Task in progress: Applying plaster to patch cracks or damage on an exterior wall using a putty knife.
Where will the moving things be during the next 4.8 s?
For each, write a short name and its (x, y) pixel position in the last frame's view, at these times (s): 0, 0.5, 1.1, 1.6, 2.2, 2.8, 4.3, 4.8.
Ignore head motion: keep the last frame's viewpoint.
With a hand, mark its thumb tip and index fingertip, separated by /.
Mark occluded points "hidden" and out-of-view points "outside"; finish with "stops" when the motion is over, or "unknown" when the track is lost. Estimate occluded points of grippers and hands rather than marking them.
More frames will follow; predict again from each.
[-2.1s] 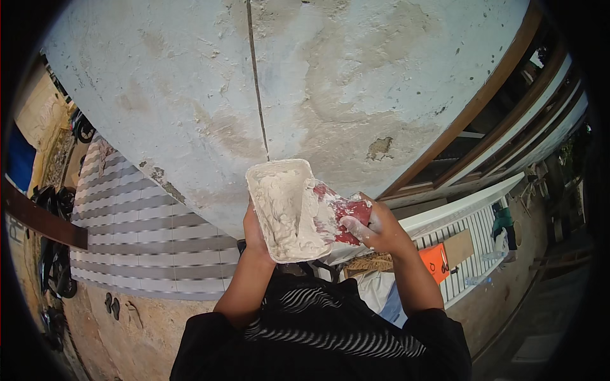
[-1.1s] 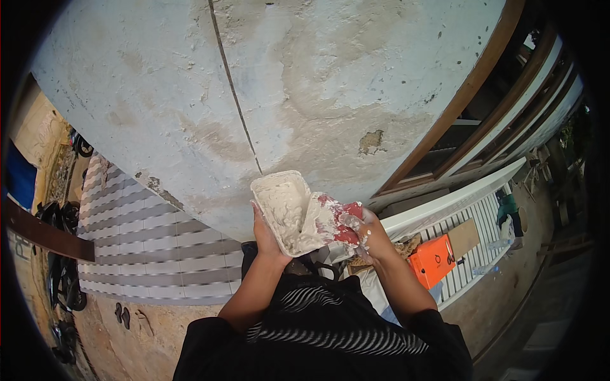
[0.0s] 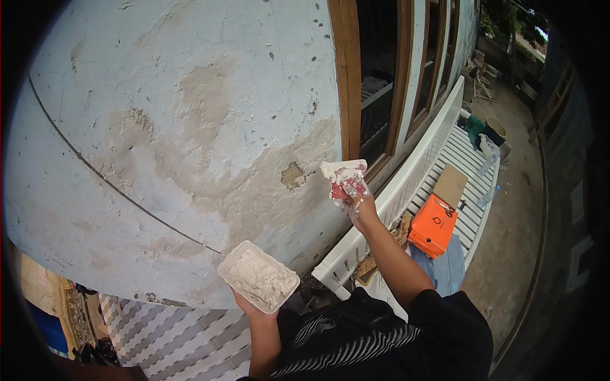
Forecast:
white plastic tub of plaster: (258, 276) (255, 278) (258, 275) (255, 278) (252, 289) (257, 285) (264, 278) (259, 282)
red plaster-covered putty knife: (346, 180) (333, 170) (327, 189) (326, 191) (302, 188) (310, 211) (298, 216) (326, 164)
left hand: (232, 278)/(245, 258) (230, 280)/(242, 261) (233, 276)/(245, 258) (231, 280)/(242, 262) (228, 290)/(239, 272) (234, 286)/(245, 268) (240, 278)/(253, 261) (236, 283)/(247, 266)
right hand: (344, 186)/(346, 174) (329, 182)/(340, 170) (327, 207)/(335, 187) (322, 204)/(323, 192) (299, 211)/(304, 200) (315, 230)/(318, 213) (307, 233)/(305, 220) (323, 183)/(326, 176)

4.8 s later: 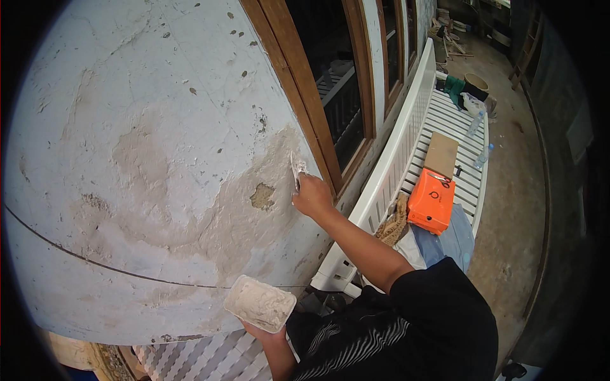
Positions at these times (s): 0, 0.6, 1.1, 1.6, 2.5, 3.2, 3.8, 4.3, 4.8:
white plastic tub of plaster: (260, 304) (261, 305) (261, 307) (259, 311) (258, 317) (256, 314) (255, 318) (256, 313) (258, 310)
red plaster-covered putty knife: (298, 171) (302, 193) (280, 220) (275, 204) (275, 249) (265, 237) (290, 213) (291, 218) (307, 202)
left hand: (238, 309)/(245, 291) (240, 310)/(246, 291) (239, 313)/(245, 295) (237, 318)/(243, 300) (238, 322)/(243, 304) (234, 319)/(242, 301) (234, 324)/(240, 305) (232, 319)/(240, 300) (234, 316)/(242, 297)
right hand: (299, 192)/(301, 184) (304, 210)/(305, 200) (290, 230)/(289, 224) (278, 227)/(277, 211) (283, 262)/(277, 249) (268, 252)/(270, 248) (296, 213)/(291, 207) (293, 213)/(291, 211) (306, 214)/(308, 204)

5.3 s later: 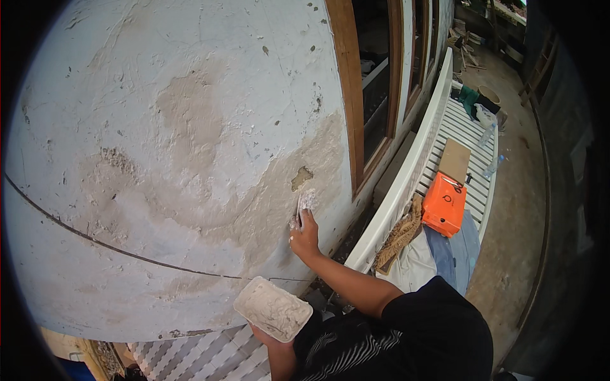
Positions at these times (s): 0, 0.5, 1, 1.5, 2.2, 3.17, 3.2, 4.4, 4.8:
white plastic tub of plaster: (273, 309) (272, 319) (270, 315) (262, 321) (270, 325) (268, 314) (269, 313) (274, 322) (274, 322)
red plaster-covered putty knife: (304, 206) (304, 239) (338, 188) (290, 226) (311, 224) (358, 191) (358, 189) (304, 227) (343, 184)
left hand: (248, 312)/(260, 291) (249, 323)/(261, 301) (246, 317)/(258, 296) (238, 326)/(248, 305) (247, 333)/(256, 308) (245, 325)/(252, 301) (246, 323)/(253, 300) (251, 329)/(260, 305) (252, 329)/(261, 305)
right hand: (294, 224)/(297, 213) (312, 254)/(303, 239) (334, 199)/(333, 187) (276, 253)/(282, 236) (323, 224)/(314, 213) (356, 199)/(351, 186) (356, 199)/(352, 184) (308, 239)/(305, 228) (346, 201)/(343, 183)

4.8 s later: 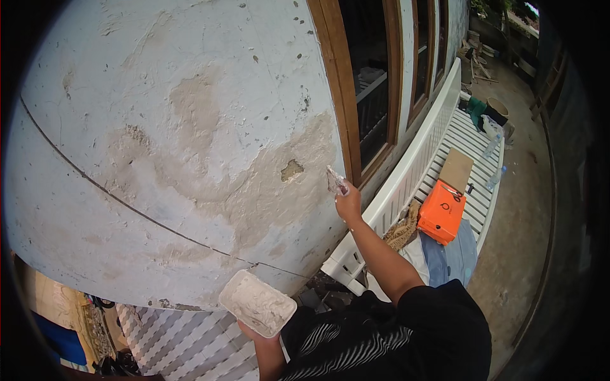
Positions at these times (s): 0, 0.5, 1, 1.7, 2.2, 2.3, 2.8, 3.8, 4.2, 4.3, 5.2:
white plastic tub of plaster: (257, 303) (257, 296) (263, 295) (265, 294) (256, 297) (257, 297) (260, 299) (265, 292) (268, 293) (265, 296) (259, 297)
red plaster-covered putty knife: (336, 182) (314, 201) (333, 188) (333, 183) (332, 177) (334, 173) (317, 188) (345, 163) (353, 158) (346, 163) (329, 166)
left hand: (235, 307)/(247, 286) (234, 297)/(249, 277) (239, 297)/(255, 276) (240, 294)/(257, 275) (233, 296)/(247, 278) (233, 298)/(248, 279) (235, 300)/(250, 281) (241, 292)/(259, 274) (242, 293)/(261, 274) (239, 296)/(256, 277) (233, 297)/(250, 278)
right hand: (338, 198)/(337, 181) (319, 213)/(315, 201) (335, 195)/(334, 186) (334, 186)/(336, 182) (332, 180)/(337, 164) (331, 177)/(338, 162) (325, 184)/(332, 169) (348, 165)/(352, 161) (354, 158)/(358, 155) (350, 159)/(355, 157) (337, 161)/(343, 156)

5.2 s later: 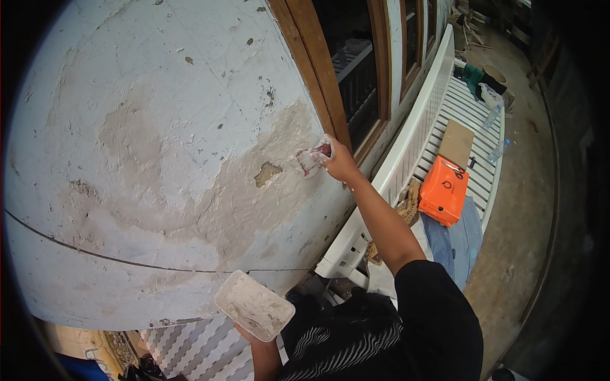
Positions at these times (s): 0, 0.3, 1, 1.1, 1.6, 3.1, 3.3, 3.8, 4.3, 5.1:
red plaster-covered putty knife: (312, 158) (300, 180) (319, 163) (308, 173) (319, 174) (319, 170) (294, 184) (275, 188) (280, 202) (261, 219)
right hand: (320, 152)/(326, 145) (311, 174)/(320, 153) (317, 166)/(326, 155) (316, 168)/(325, 160) (318, 176)/(325, 171) (318, 183)/(320, 169) (300, 199)/(300, 186) (275, 216)/(273, 198) (290, 225)/(285, 213) (272, 244)/(267, 232)

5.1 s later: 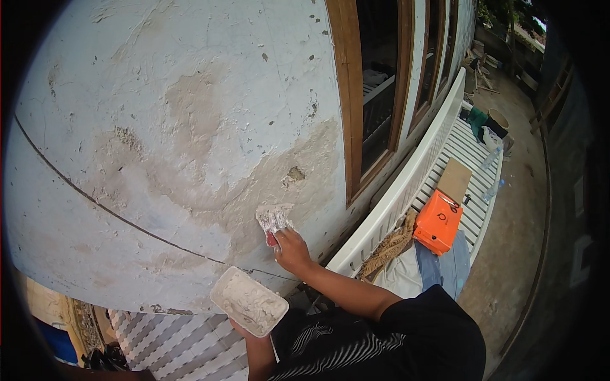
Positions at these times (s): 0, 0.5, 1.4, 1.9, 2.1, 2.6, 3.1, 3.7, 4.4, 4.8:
red plaster-covered putty knife: (274, 222) (308, 191) (266, 192) (288, 210) (269, 203) (286, 211) (302, 230) (260, 201) (274, 200) (312, 215)
left hand: (225, 306)/(238, 282) (225, 315)/(236, 290) (225, 316)/(238, 288) (225, 316)/(236, 288) (226, 315)/(238, 286) (228, 316)/(241, 286) (226, 316)/(239, 286) (226, 319)/(238, 290) (230, 316)/(242, 287) (231, 314)/(244, 286)
right hand: (279, 247)/(277, 235) (308, 221)/(305, 207) (282, 220)/(272, 215) (306, 232)/(296, 227) (284, 227)/(275, 223) (305, 232)/(295, 230) (312, 242)/(306, 240) (272, 221)/(264, 215) (285, 220)/(278, 214) (321, 230)/(315, 226)

